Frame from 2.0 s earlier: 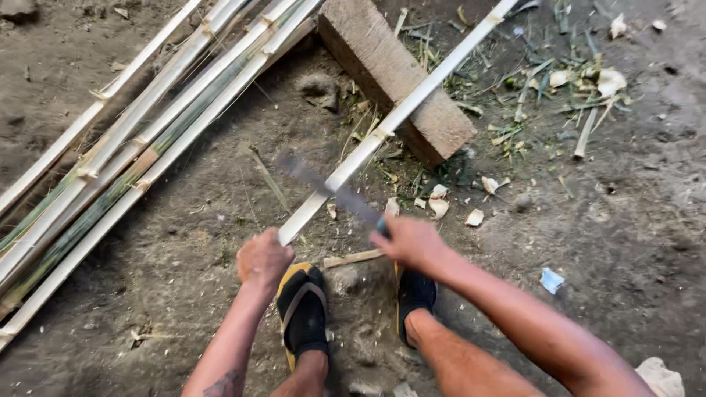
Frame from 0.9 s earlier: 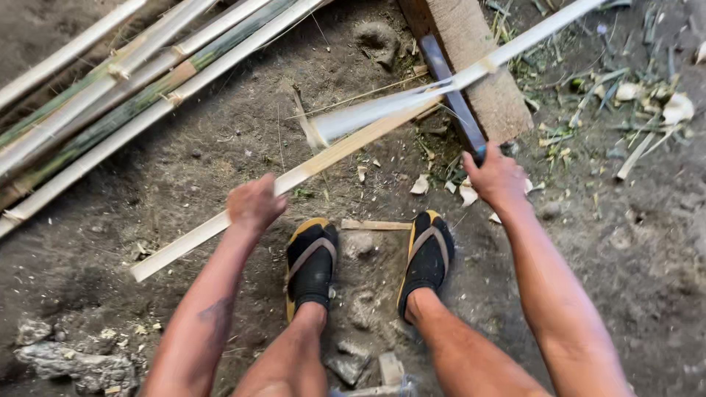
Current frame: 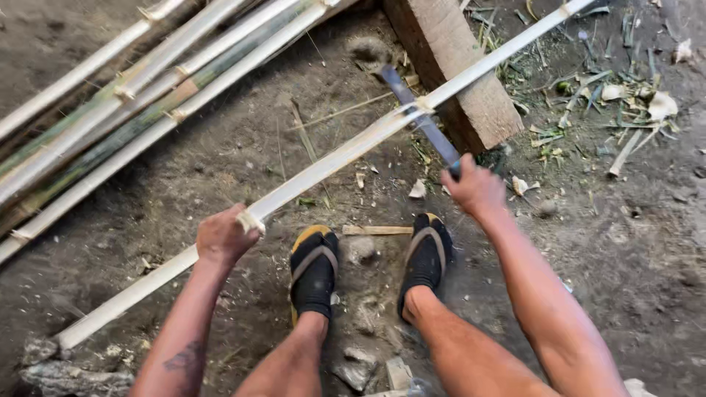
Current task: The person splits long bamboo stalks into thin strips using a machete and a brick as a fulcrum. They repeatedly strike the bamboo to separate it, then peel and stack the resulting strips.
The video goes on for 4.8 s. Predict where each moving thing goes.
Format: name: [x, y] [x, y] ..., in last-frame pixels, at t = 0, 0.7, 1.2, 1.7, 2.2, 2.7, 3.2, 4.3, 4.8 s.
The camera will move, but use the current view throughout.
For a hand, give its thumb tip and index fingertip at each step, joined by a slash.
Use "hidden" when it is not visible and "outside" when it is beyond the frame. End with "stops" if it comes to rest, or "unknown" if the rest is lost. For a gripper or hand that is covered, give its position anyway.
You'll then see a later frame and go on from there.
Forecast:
machete: [425, 125] [434, 127] [435, 138] [435, 138] [435, 138] [444, 133] [436, 120] [472, 117] [493, 125]
long split bamboo slat: [353, 149] [358, 154] [367, 151] [361, 155] [347, 139] [351, 149] [346, 154] [340, 166] [350, 174]
thin curling bamboo peel: [331, 163] [363, 165] [382, 177] [361, 191] [353, 135] [357, 143] [353, 137] [379, 159] [374, 194]
left hand: [267, 221]/[257, 217] [279, 215]/[255, 190] [317, 192]/[297, 190] [291, 208]/[273, 211] [288, 180]/[271, 186] [310, 188]/[294, 190] [285, 194]/[268, 197] [288, 207]/[279, 199] [308, 203]/[304, 184]
right hand: [428, 199]/[445, 189] [427, 189]/[449, 177] [464, 154]/[521, 116] [456, 171]/[505, 135] [452, 138]/[502, 97] [437, 194]/[455, 179] [430, 185]/[454, 182] [470, 192]/[482, 181] [497, 190]/[511, 175]

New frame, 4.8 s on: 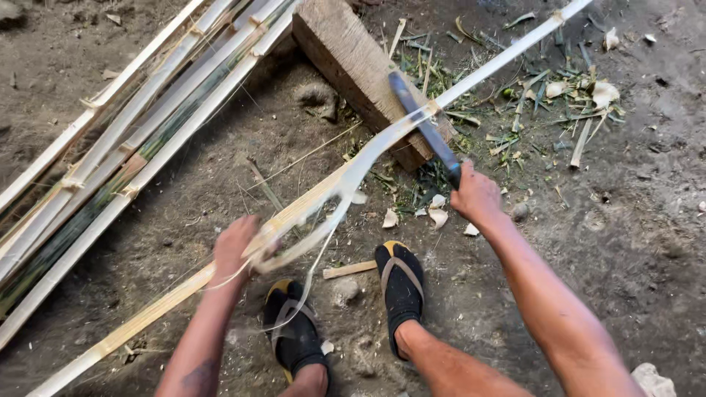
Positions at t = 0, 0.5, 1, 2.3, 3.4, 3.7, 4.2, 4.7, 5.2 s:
machete: [428, 130] [392, 138] [374, 150] [355, 180] [395, 134] [336, 190] [350, 180] [376, 153] [376, 151]
long split bamboo slat: [309, 201] [305, 192] [294, 202] [346, 175] [306, 190] [290, 212] [305, 206] [306, 192] [305, 206]
thin curling bamboo peel: [336, 215] [207, 157] [198, 84] [286, 239] [232, 297] [265, 281] [278, 268] [282, 281] [259, 266]
left hand: [272, 237]/[265, 219] [270, 232]/[255, 228] [260, 237]/[253, 235] [307, 208]/[292, 203] [248, 249]/[242, 241] [268, 241]/[259, 236] [304, 217]/[288, 215] [303, 214]/[287, 211] [299, 224]/[284, 217]
right hand: [458, 187]/[468, 171] [417, 205]/[427, 184] [414, 215]/[418, 195] [407, 226]/[403, 206] [430, 193]/[436, 180] [409, 225]/[404, 208] [403, 223]/[404, 207] [406, 221]/[418, 191] [408, 218]/[411, 202]

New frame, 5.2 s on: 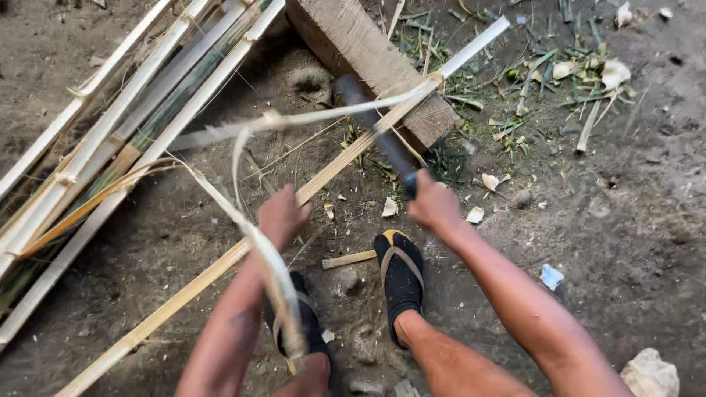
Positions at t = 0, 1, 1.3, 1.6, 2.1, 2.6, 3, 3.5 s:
machete: [382, 137] [380, 163] [365, 175] [513, 87] [417, 134] [429, 203] [466, 182] [476, 165]
long split bamboo slat: [303, 194] [297, 213] [290, 219] [279, 218] [218, 252] stops
thin curling bamboo peel: [265, 254] [241, 248] [219, 248] [197, 248] [222, 194] [365, 128] [426, 89] [445, 122]
left hand: [305, 211]/[290, 204] [270, 246]/[260, 250] [263, 252]/[251, 253] [232, 262]/[223, 263] [247, 187]/[248, 202] [337, 182]/[337, 180] [376, 163]/[377, 156] [392, 153]/[390, 133]
right hand: [416, 206]/[420, 190] [421, 207]/[422, 192] [421, 219]/[416, 197] [508, 144]/[530, 128] [420, 202]/[430, 189] [411, 229]/[429, 222] [435, 237]/[444, 236] [439, 212]/[446, 205]

